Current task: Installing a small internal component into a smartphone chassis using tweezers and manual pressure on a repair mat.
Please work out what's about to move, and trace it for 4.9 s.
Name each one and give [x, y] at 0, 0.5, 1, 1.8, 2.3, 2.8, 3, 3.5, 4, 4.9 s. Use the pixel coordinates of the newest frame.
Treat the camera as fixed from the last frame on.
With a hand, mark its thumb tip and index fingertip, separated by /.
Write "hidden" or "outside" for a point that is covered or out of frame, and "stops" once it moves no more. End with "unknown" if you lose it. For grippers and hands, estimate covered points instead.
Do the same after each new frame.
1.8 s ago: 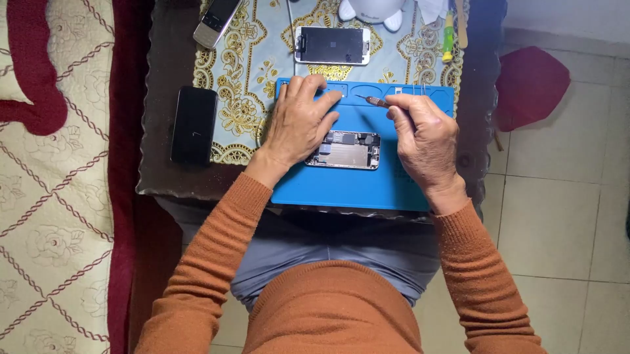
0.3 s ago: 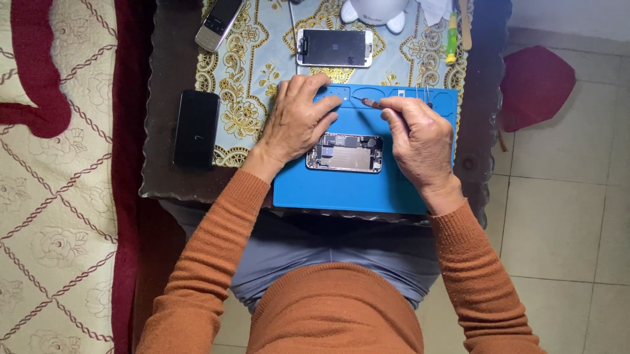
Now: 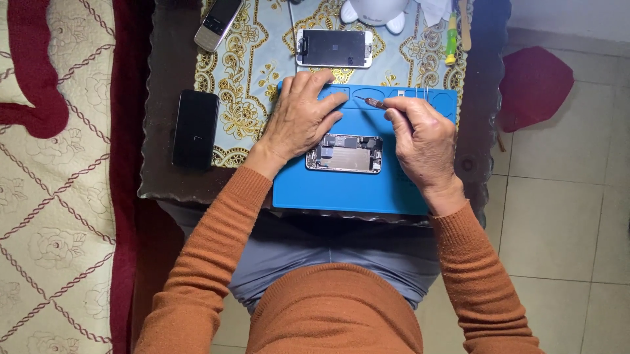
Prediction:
rose-gold precision screwdriver: [378, 104] [372, 101] [371, 102] [393, 160] [393, 161] [392, 162] [393, 163] [393, 163] [390, 161] [386, 149]
left hand: [341, 113]/[343, 98] [338, 108]/[335, 101] [343, 112]/[346, 95] [332, 107]/[334, 97] [334, 105]/[335, 91] [323, 99]/[333, 94] [323, 100]/[337, 92] [328, 102]/[341, 100] [292, 115]/[305, 119] [304, 109]/[325, 101]
right hand: [391, 106]/[384, 101] [384, 103]/[378, 98] [384, 104]/[378, 99] [411, 171]/[405, 162] [407, 170]/[402, 162] [406, 170]/[401, 162] [406, 171]/[400, 163] [406, 171]/[400, 163] [404, 171]/[399, 163] [401, 156]/[396, 149]

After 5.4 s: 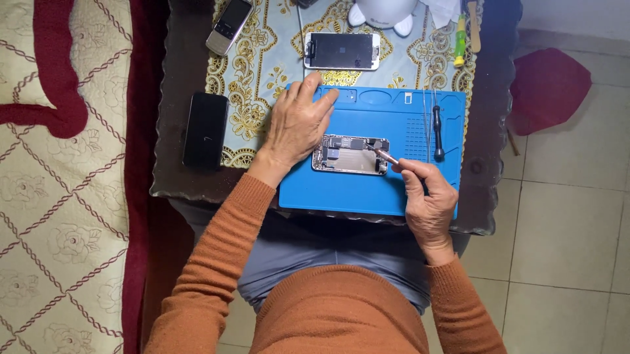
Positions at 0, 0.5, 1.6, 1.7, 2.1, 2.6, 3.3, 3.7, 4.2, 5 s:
rose-gold precision screwdriver: [392, 160] [392, 160] [367, 118] [364, 116] [364, 108] [352, 104] [362, 107] [362, 110] [349, 104] [347, 100]
left hand: [328, 105]/[333, 96] [308, 99]/[318, 93] [307, 103]/[322, 95] [307, 104]/[323, 96] [299, 103]/[313, 98] [300, 105]/[314, 100] [305, 107]/[326, 100] [301, 105]/[317, 103] [298, 105]/[317, 92] [299, 103]/[315, 100]
right hand: [407, 167]/[401, 160] [408, 167]/[400, 160] [381, 126]/[376, 117] [378, 123]/[373, 114] [377, 114]/[371, 106] [363, 108]/[358, 102] [374, 111]/[368, 105] [373, 115]/[367, 109] [359, 109]/[353, 104] [356, 102]/[350, 100]

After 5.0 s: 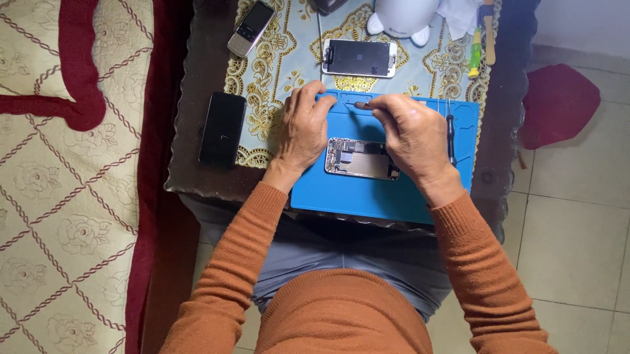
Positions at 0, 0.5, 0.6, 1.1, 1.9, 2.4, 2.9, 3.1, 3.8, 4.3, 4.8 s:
rose-gold precision screwdriver: [365, 105] [367, 105] [367, 107] [387, 111] [394, 118] [389, 118] [408, 139] [408, 145] [407, 149] [408, 152] [414, 158]
left hand: [316, 107]/[332, 104] [319, 107]/[333, 107] [318, 108]/[333, 108] [338, 109]/[354, 111] [346, 112]/[359, 109] [350, 113]/[364, 111] [317, 95]/[333, 95] [321, 105]/[338, 107] [326, 102]/[340, 98] [322, 101]/[337, 98] [322, 106]/[336, 104]
right hand: [374, 108]/[369, 106] [377, 106]/[373, 105] [377, 107]/[370, 106] [398, 112]/[392, 110] [407, 124]/[400, 119] [399, 124]/[394, 118] [422, 147]/[418, 138] [419, 155]/[416, 144] [421, 158]/[417, 148] [421, 161]/[417, 151] [426, 167]/[423, 158]

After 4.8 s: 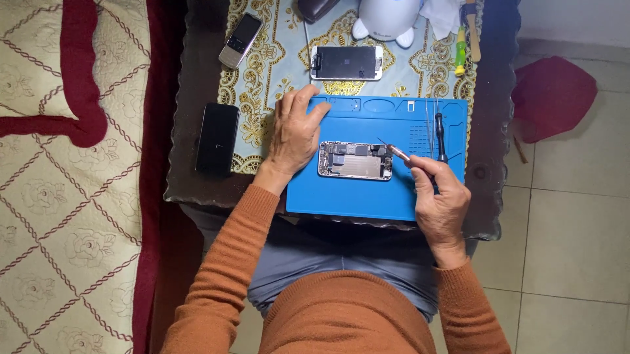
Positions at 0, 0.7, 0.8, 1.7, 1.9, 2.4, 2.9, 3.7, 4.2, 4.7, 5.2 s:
rose-gold precision screwdriver: [404, 156] [404, 165] [405, 166] [410, 163] [410, 165] [409, 166] [409, 168] [405, 172] [388, 148] [384, 146] [382, 146]
left hand: [312, 111]/[325, 108] [343, 121]/[337, 105] [343, 120]/[336, 103] [337, 161]/[326, 135] [337, 160]/[326, 139] [336, 159]/[325, 143] [338, 162]/[328, 142] [344, 182]/[332, 141] stops
right hand: [416, 165]/[412, 156] [420, 175]/[416, 168] [420, 175]/[416, 168] [426, 175]/[421, 168] [425, 175]/[421, 168] [422, 175]/[421, 166] [421, 175]/[419, 167] [416, 178]/[414, 173] [391, 145]/[397, 148] stops

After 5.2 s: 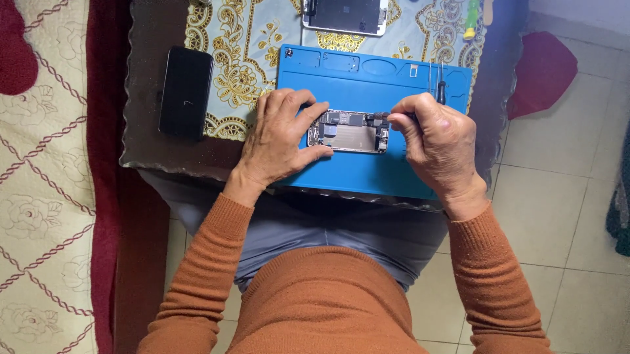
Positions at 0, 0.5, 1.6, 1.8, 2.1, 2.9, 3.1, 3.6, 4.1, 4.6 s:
right hand: [390, 112]/[399, 116] [386, 114]/[396, 117] [386, 111]/[390, 113] [376, 102]/[384, 104] [384, 100]/[381, 95] [387, 105]/[377, 87] [388, 102]/[376, 86] [382, 110]/[375, 86] [387, 108]/[377, 88] [388, 109]/[379, 93]

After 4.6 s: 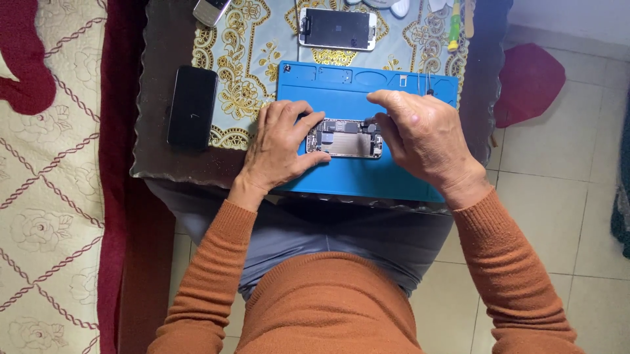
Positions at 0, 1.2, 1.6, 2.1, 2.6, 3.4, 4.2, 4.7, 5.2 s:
rose-gold precision screwdriver: [372, 120] [371, 91] [373, 93] [397, 141] [399, 137] [400, 134] [408, 139] [399, 130] [399, 128]
left hand: [333, 157]/[322, 115] [353, 119]/[342, 84] [356, 117]/[346, 83] [335, 132]/[326, 104] [337, 157]/[326, 116] [339, 150]/[320, 109] [333, 146]/[317, 105] stops
right hand: [380, 114]/[371, 98] [383, 96]/[376, 90] [384, 100]/[378, 94] [408, 150]/[404, 141] [411, 152]/[405, 143] [410, 149]/[408, 137] [416, 148]/[415, 140] [407, 129]/[407, 125] [401, 127]/[401, 123]

